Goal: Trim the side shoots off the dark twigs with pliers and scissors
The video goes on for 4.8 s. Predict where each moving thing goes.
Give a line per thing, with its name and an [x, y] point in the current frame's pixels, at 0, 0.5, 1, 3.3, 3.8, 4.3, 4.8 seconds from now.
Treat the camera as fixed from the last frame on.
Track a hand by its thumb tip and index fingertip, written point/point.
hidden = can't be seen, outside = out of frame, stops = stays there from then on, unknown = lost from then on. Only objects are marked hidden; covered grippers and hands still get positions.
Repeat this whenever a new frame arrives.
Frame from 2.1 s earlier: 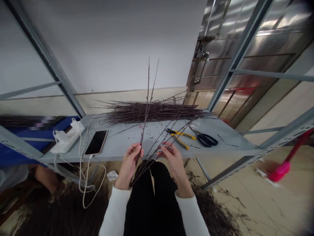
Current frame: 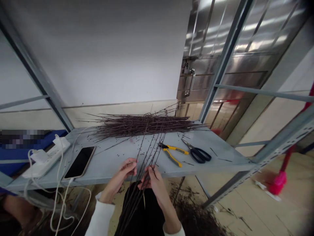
dark branching twig bunch: [145, 165] [144, 167] [143, 167] [135, 173] [136, 177] stops
black-handled scissors: [197, 152] [197, 152] [197, 152] hidden hidden [164, 162] [169, 158]
left hand: [137, 163]/[137, 163] [136, 145]/[137, 148] [136, 146]/[138, 151] [130, 185]/[140, 191] [132, 187]/[141, 193] [133, 190]/[143, 195] [132, 187]/[142, 186]

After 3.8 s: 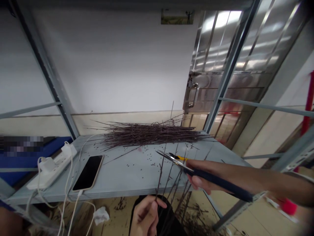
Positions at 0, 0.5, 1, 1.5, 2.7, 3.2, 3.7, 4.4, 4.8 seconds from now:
dark branching twig bunch: [158, 189] [160, 190] [157, 190] [160, 187] [159, 189] [149, 186] [149, 186] [151, 186] [152, 188]
black-handled scissors: hidden [197, 173] [199, 169] [197, 168] [211, 172] [249, 174] [224, 167] [220, 162] [220, 162]
left hand: [157, 201]/[163, 208] [159, 204]/[166, 211] [157, 200]/[162, 200] [157, 202]/[157, 191] [156, 203]/[154, 191] [150, 195]/[151, 190] [152, 196]/[153, 192] [153, 195]/[154, 194] [153, 198]/[155, 197]

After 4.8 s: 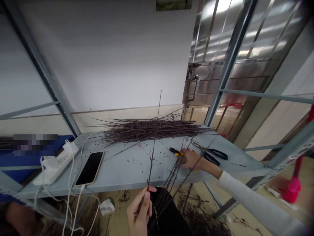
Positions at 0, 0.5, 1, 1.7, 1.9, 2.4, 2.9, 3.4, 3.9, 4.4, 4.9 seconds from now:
dark branching twig bunch: [149, 182] [150, 185] [144, 185] [161, 189] [158, 187] [158, 187] [162, 189] [162, 188] [153, 186] [159, 189] [180, 200]
yellow-handled cutting pliers: [181, 154] [180, 142] [224, 161] [171, 180] [175, 169] [188, 165] [187, 161] [176, 156] [173, 166] [185, 177] [196, 178]
left hand: [149, 191]/[153, 190] [148, 196]/[155, 201] [144, 194]/[150, 202] [161, 201]/[166, 210] [160, 197]/[164, 201] [159, 197]/[164, 201] [163, 199]/[168, 204] [166, 197]/[169, 200] [153, 190]/[156, 201] [159, 194]/[161, 207] [167, 168]/[170, 175]
right hand: [181, 164]/[179, 155] [183, 148]/[174, 143] [204, 152]/[194, 143] [173, 174]/[160, 174] [177, 167]/[162, 163] [183, 167]/[173, 157] [184, 164]/[175, 158] [175, 159]/[171, 147] [169, 164]/[165, 167] [182, 170]/[173, 178] [187, 168]/[176, 174]

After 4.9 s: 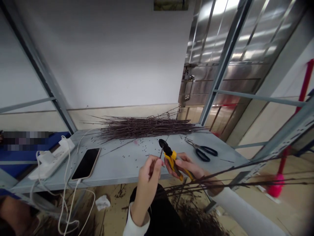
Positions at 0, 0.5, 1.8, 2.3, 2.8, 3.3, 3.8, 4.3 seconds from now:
dark branching twig bunch: [169, 189] [173, 188] [174, 195] [174, 209] [175, 210] [174, 203] stops
yellow-handled cutting pliers: [172, 158] [174, 148] [171, 155] [170, 153] [168, 156] [169, 164] [172, 167] [173, 163]
left hand: [159, 161]/[162, 168] [160, 158]/[163, 162] [156, 156]/[159, 162] [156, 158]/[158, 160] [157, 158]/[161, 161] [156, 163]/[161, 160] [156, 166]/[161, 168] [158, 167]/[161, 174]
right hand: [176, 161]/[167, 167] [175, 154]/[172, 143] [169, 162]/[170, 162] [170, 159]/[172, 157] [166, 161]/[168, 161] [167, 168]/[165, 173] [171, 172]/[170, 177] [169, 168]/[171, 168]

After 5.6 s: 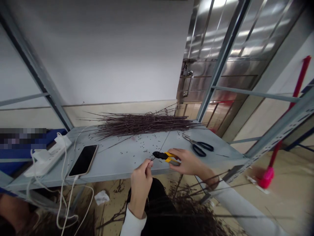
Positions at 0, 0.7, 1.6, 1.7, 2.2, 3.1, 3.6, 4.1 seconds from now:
dark branching twig bunch: [172, 203] [169, 200] [173, 207] [173, 208] [173, 210] [180, 226] [175, 214] [172, 208]
yellow-handled cutting pliers: [168, 157] [168, 160] [170, 164] [170, 163] [169, 162] [170, 161] [168, 165] [172, 169]
left hand: [149, 163]/[153, 166] [148, 161]/[153, 162] [154, 160]/[158, 167] [155, 161]/[158, 168] [154, 161]/[158, 168] [157, 169]/[160, 180] [153, 162]/[157, 171] [150, 163]/[157, 162]
right hand: [171, 163]/[168, 158] [166, 166]/[172, 169] [168, 167]/[166, 170] [168, 167]/[166, 170] [166, 166]/[165, 168] [168, 162]/[169, 160] [166, 179]/[169, 174] [179, 181]/[172, 177]

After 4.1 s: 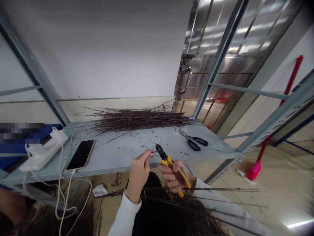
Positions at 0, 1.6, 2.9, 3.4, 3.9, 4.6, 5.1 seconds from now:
dark branching twig bunch: [167, 197] [165, 195] [159, 207] [163, 203] [164, 205] [164, 205] [164, 201]
yellow-handled cutting pliers: [167, 162] [163, 153] [211, 145] [196, 150] [167, 152] stops
left hand: [147, 157]/[154, 156] [144, 158]/[148, 158] [140, 149]/[142, 147] [147, 152]/[151, 152] [149, 156]/[155, 156] [151, 158]/[157, 157] [152, 157]/[157, 161]
right hand: [174, 172]/[168, 170] [163, 161]/[163, 157] [209, 152]/[206, 151] [186, 151]/[190, 148] [165, 158]/[165, 151] [165, 158]/[165, 153] [165, 160]/[167, 156]

